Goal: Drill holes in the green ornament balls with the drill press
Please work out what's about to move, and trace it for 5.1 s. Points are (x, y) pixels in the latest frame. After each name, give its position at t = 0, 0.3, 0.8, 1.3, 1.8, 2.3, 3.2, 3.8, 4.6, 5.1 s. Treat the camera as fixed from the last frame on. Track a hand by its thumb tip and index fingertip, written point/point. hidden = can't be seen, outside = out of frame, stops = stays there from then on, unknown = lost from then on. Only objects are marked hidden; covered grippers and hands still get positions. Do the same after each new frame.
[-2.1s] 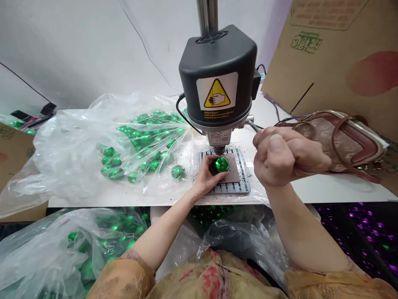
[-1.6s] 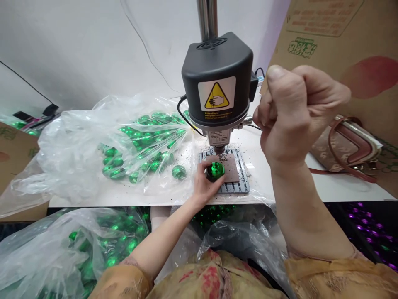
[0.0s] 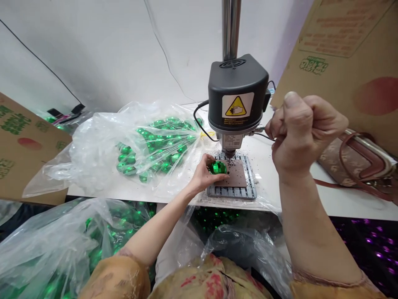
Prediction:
green ornament ball: (218, 169) (217, 160) (225, 165) (230, 168) (230, 167) (227, 168) (227, 169) (227, 168) hidden hidden
left hand: (228, 175)/(215, 162) (219, 156)/(214, 154) (230, 168)/(220, 161) (235, 176)/(229, 162) (236, 177)/(228, 162) (236, 177)/(229, 162) (236, 177)/(228, 162) (236, 175)/(227, 162) (193, 171)/(192, 168) (194, 152)/(197, 150)
right hand: (288, 98)/(288, 133) (289, 98)/(290, 135) (287, 99)/(291, 134) (287, 102)/(290, 138) (283, 132)/(291, 158) (277, 146)/(285, 164) (276, 143)/(285, 166) (286, 105)/(287, 138) (285, 77)/(290, 112) (287, 78)/(288, 112)

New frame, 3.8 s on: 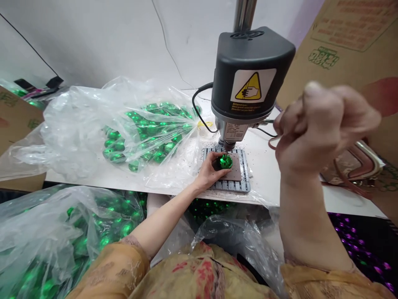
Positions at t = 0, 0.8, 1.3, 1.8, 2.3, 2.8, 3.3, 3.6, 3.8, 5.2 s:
green ornament ball: hidden hidden hidden hidden (205, 149) (214, 157) (220, 158) (223, 159) (225, 161) (226, 162)
drill press feed lever: (270, 122) (271, 115) (271, 115) (271, 115) (272, 115) (275, 114) (275, 114) (275, 115) (274, 115) (269, 126)
left hand: (232, 169)/(224, 155) (188, 162)/(186, 159) (189, 142)/(192, 141) (184, 141)/(185, 135) (211, 148)/(209, 142) (217, 157)/(211, 148) (221, 158)/(216, 151) (223, 160)/(219, 152) (226, 166)/(222, 154) (229, 168)/(224, 155)
right hand: (308, 92)/(300, 132) (315, 55)/(310, 101) (317, 56)/(308, 101) (318, 56)/(307, 103) (322, 54)/(307, 105) (324, 56)/(306, 109) (324, 57)/(308, 109) (323, 58)/(310, 109) (324, 58)/(309, 109) (281, 145)/(289, 165)

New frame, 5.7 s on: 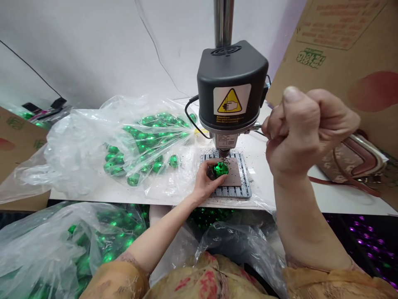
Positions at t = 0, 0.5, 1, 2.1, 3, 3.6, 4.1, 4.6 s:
green ornament ball: (221, 169) (215, 218) hidden hidden hidden hidden hidden hidden
green ornament ball: (174, 161) (174, 161) hidden (199, 156) (221, 167) (225, 167) stops
left hand: (227, 176)/(219, 166) (217, 238)/(218, 222) (176, 160)/(182, 156) (198, 153)/(200, 146) (226, 174)/(221, 159) (229, 174)/(222, 160) stops
right hand: (286, 95)/(290, 137) (290, 95)/(286, 138) (290, 100)/(291, 140) (292, 108)/(288, 141) (290, 108)/(299, 147) (288, 119)/(294, 152) (273, 147)/(287, 169) (281, 121)/(289, 155)

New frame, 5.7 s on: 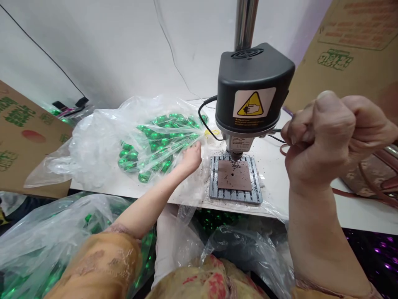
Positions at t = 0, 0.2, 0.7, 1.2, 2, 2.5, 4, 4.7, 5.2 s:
green ornament ball: hidden hidden (205, 151) (223, 166) (233, 171) (234, 171) (223, 228) hidden hidden
left hand: (195, 154)/(201, 148) (190, 148)/(191, 143) (203, 146)/(206, 143) (226, 173)/(223, 159) (238, 178)/(234, 163) (239, 179)/(234, 163) (227, 233)/(227, 220) (196, 150)/(199, 146) (197, 141)/(200, 136)
right hand: (323, 97)/(315, 143) (322, 99)/(310, 143) (318, 104)/(310, 145) (322, 106)/(320, 149) (321, 107)/(319, 149) (311, 130)/(313, 162) (318, 100)/(314, 146) (319, 109)/(314, 148) (313, 114)/(318, 151)

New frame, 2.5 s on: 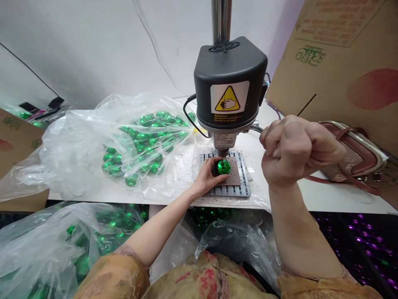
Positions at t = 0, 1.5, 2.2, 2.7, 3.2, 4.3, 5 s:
green ornament ball: (223, 168) (216, 225) hidden hidden hidden hidden hidden
green ornament ball: hidden hidden hidden (184, 137) (198, 157) (220, 163) (222, 167)
left hand: (228, 176)/(223, 160) (219, 229)/(219, 217) (186, 149)/(188, 145) (186, 141)/(188, 135) (203, 160)/(198, 150) (221, 168)/(215, 157) (227, 172)/(221, 160)
right hand: (285, 125)/(290, 155) (289, 95)/(289, 140) (291, 104)/(289, 142) (286, 108)/(293, 145) (288, 112)/(293, 147) (291, 113)/(296, 149) (292, 112)/(295, 149)

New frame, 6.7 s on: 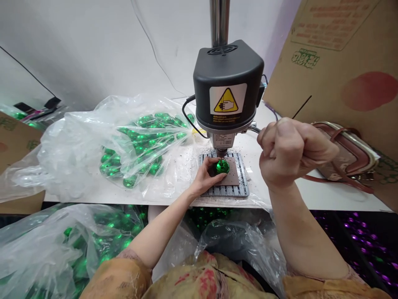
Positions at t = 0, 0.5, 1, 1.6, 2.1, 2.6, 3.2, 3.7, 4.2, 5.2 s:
green ornament ball: (222, 167) (222, 168) (222, 168) (224, 212) hidden hidden hidden hidden hidden hidden
green ornament ball: hidden hidden hidden hidden hidden hidden (184, 145) (209, 166) (215, 166) (221, 168)
drill press feed lever: (255, 130) (256, 132) (255, 135) (255, 127) (253, 127) (254, 126) (254, 127) (258, 119) (261, 119) (257, 130)
left hand: (226, 174)/(219, 162) (227, 175)/(219, 162) (226, 174)/(219, 162) (230, 222)/(227, 213) (203, 168)/(204, 167) (186, 140)/(188, 135) (188, 147)/(189, 141) (207, 160)/(211, 159) (219, 171)/(214, 159) (227, 174)/(220, 161)
right hand: (279, 124)/(286, 155) (272, 141)/(288, 164) (260, 155)/(277, 173) (284, 90)/(284, 131) (286, 94)/(286, 138) (285, 98)/(290, 141) (283, 101)/(291, 141) (280, 54)/(284, 99) (283, 44)/(285, 96) (278, 126)/(281, 156)

